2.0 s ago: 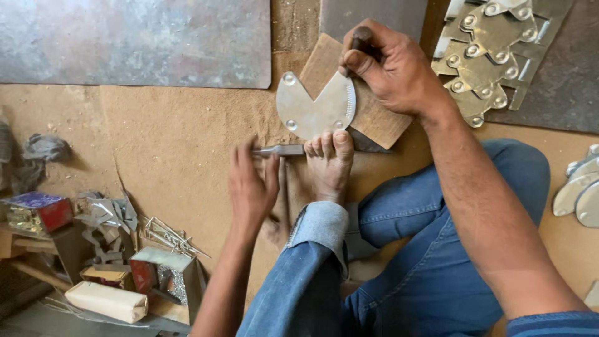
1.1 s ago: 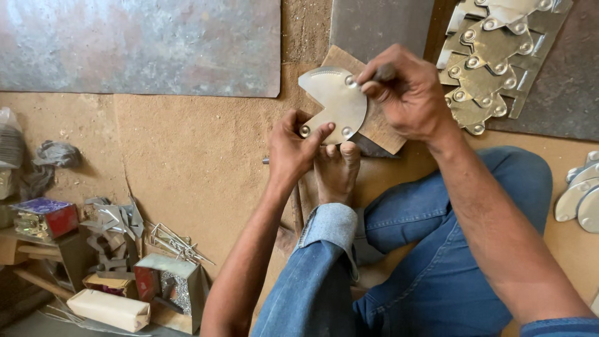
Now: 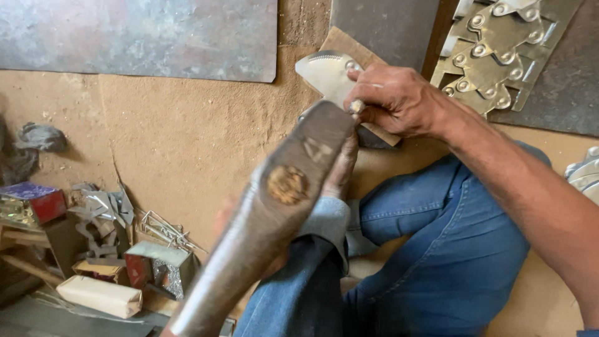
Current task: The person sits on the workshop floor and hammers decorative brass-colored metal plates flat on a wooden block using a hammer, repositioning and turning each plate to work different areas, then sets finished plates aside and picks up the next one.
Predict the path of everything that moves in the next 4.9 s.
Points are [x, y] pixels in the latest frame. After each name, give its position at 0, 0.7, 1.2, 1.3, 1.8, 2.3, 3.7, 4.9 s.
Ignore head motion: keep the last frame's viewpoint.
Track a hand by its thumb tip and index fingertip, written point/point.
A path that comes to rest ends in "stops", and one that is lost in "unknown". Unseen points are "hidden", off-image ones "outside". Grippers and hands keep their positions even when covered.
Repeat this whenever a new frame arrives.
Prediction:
wooden-handled hammer: [273, 206] [316, 160] [297, 153] [295, 169] [320, 155] [324, 155] [328, 127] [323, 144]
left hand: [285, 214]/[275, 187] [309, 193]/[294, 164] [306, 179]/[289, 151] [309, 180]/[293, 156] [310, 181]/[291, 161] [313, 179]/[291, 154] [314, 163]/[297, 145] [315, 159]/[304, 132]
right hand: [355, 115]/[350, 110] [354, 117]/[340, 99] [349, 120]/[346, 102] [349, 119]/[341, 96] [353, 113]/[338, 86] [357, 105]/[337, 78] [354, 96]/[340, 87] [356, 85]/[346, 79]

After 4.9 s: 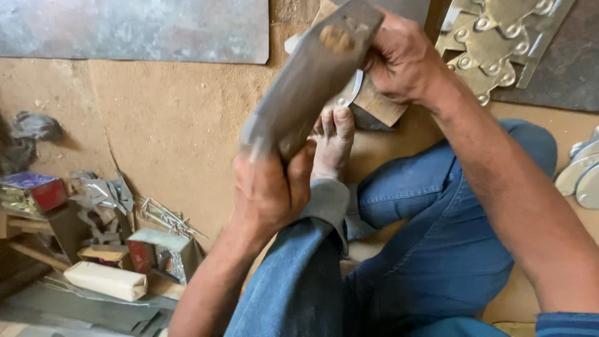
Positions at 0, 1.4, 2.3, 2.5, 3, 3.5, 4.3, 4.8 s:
wooden-handled hammer: [307, 86] [315, 96] [308, 115] [317, 104] [325, 103] [325, 102] [306, 98] [313, 72]
left hand: [311, 130]/[297, 100] [301, 161]/[285, 140] [304, 154]/[284, 131] [303, 154]/[292, 132] [305, 151]/[292, 130] [307, 149]/[286, 125] [305, 134]/[289, 111] [303, 130]/[284, 113]
right hand: [355, 54]/[344, 46] [345, 95]/[334, 71] [344, 84]/[328, 57] [351, 77]/[331, 51] [346, 73]/[341, 64] [348, 68]/[341, 64] [341, 62]/[338, 49] [342, 58]/[337, 42]

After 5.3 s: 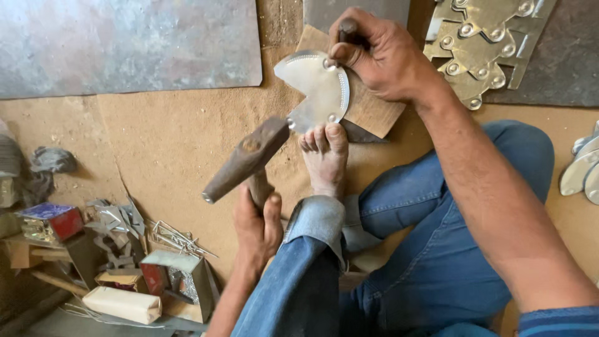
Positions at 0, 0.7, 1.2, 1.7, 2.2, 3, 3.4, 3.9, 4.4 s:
notched round metal plate: [318, 90] [308, 92] [305, 86] [301, 98] stops
wooden-handled hammer: [255, 168] [269, 178] [269, 178] [269, 178] [278, 166] [310, 187] [306, 154] [293, 173] [289, 155]
dark steel punch: [343, 37] [360, 25] [372, 17] [355, 75] [345, 103] hidden hidden hidden [348, 106]
left hand: [274, 195]/[269, 189] [290, 71]/[286, 59] [294, 109]/[283, 113] [297, 120]/[283, 124] [296, 184]/[283, 171] [287, 222]/[277, 187] [297, 205]/[283, 185] [287, 208]/[272, 178] [289, 198]/[286, 185]
right hand: [328, 56]/[339, 54] [343, 29]/[345, 33] [358, 15]/[361, 21] [340, 91]/[343, 82] [335, 107]/[336, 99] [360, 126]/[347, 113] [357, 118]/[338, 100] [348, 118]/[326, 88] [343, 118]/[321, 86]

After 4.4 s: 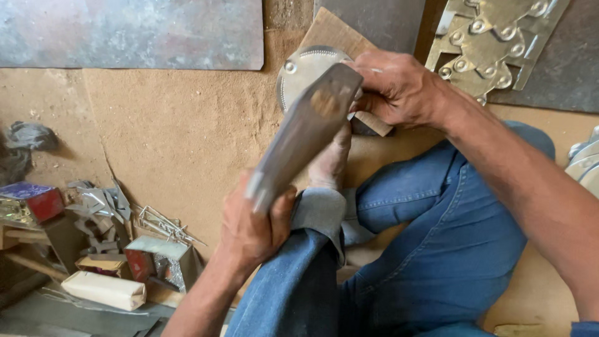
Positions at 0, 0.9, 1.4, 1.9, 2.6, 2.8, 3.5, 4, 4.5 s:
wooden-handled hammer: [301, 139] [296, 162] [303, 111] [327, 106] [308, 106] [297, 129] [310, 124] [318, 120] [293, 161]
dark steel punch: [358, 95] [357, 84] [357, 78] [356, 85] [353, 94] [352, 96] hidden hidden hidden
left hand: [290, 188]/[287, 174] [290, 191]/[281, 160] [294, 167]/[278, 143] [302, 172]/[282, 154] [301, 168]/[285, 144] [289, 191]/[276, 176] [299, 177]/[283, 153] [300, 179]/[284, 163] [298, 185]/[284, 162]
right hand: [350, 107]/[332, 71] [356, 88]/[335, 67] [355, 84]/[343, 75] [363, 78]/[347, 69] [355, 71]/[354, 65] [350, 105]/[347, 89] [346, 111]/[336, 81] [347, 105]/[333, 66] [342, 101]/[332, 65]

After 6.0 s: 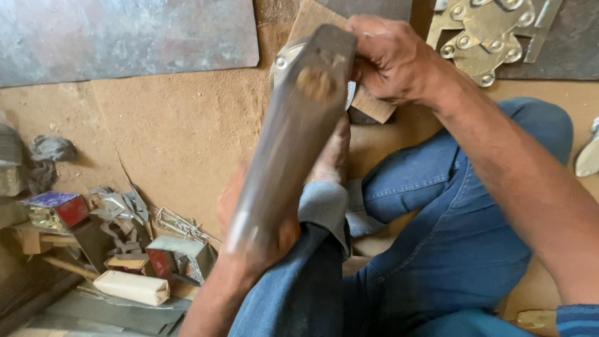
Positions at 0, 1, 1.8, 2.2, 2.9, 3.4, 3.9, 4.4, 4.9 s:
notched round metal plate: [288, 61] [288, 61] [308, 57] [317, 53] [306, 57] stops
wooden-handled hammer: [294, 136] [258, 158] [272, 153] [272, 153] [273, 145] [270, 143] [315, 153] [314, 116] [311, 106]
dark steel punch: hidden [357, 22] [389, 10] [378, 42] [356, 60] [348, 77] hidden hidden hidden
wooden block: [344, 54] [344, 54] [344, 54] [336, 58] [332, 54] stops
left hand: [297, 177]/[289, 160] [272, 188]/[273, 189] [293, 68]/[283, 46] [316, 45]/[312, 6] [292, 175]/[293, 174] [260, 193]/[261, 181] [295, 182]/[274, 158] [301, 171]/[283, 151] [304, 167]/[286, 148]
right hand: [341, 69]/[331, 58] [341, 41]/[347, 39] [366, 27]/[369, 4] [355, 63]/[355, 51] [336, 81]/[341, 70] [336, 88]/[337, 75] [345, 104]/[337, 81] [352, 87]/[340, 79] [348, 81]/[346, 65]

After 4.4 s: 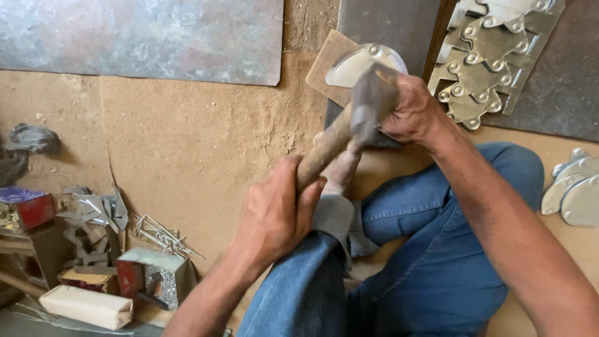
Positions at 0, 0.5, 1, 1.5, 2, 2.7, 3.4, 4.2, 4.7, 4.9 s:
notched round metal plate: [358, 66] [358, 66] [358, 66] [358, 66] [358, 66] [358, 66] [385, 70] outside outside outside
wooden-handled hammer: [348, 126] [349, 117] [370, 149] [322, 120] [362, 81] [344, 98] [278, 167] [292, 162] stops
dark steel punch: hidden hidden hidden [384, 60] hidden hidden hidden outside outside hidden
left hand: [319, 180]/[304, 160] [323, 176]/[308, 157] [327, 175]/[311, 156] [311, 177]/[298, 164] [321, 147]/[306, 129] [320, 166]/[307, 156] [299, 168]/[294, 172] [316, 125]/[306, 122] [330, 133]/[319, 128] [335, 137]/[324, 132]
right hand: [369, 113]/[358, 105] [361, 109]/[362, 95] [363, 121]/[363, 96] [372, 63]/[375, 60] [359, 68]/[359, 60] [368, 93]/[368, 82] [362, 126]/[355, 116] outside outside/[595, 84] [517, 25]/[535, 24]

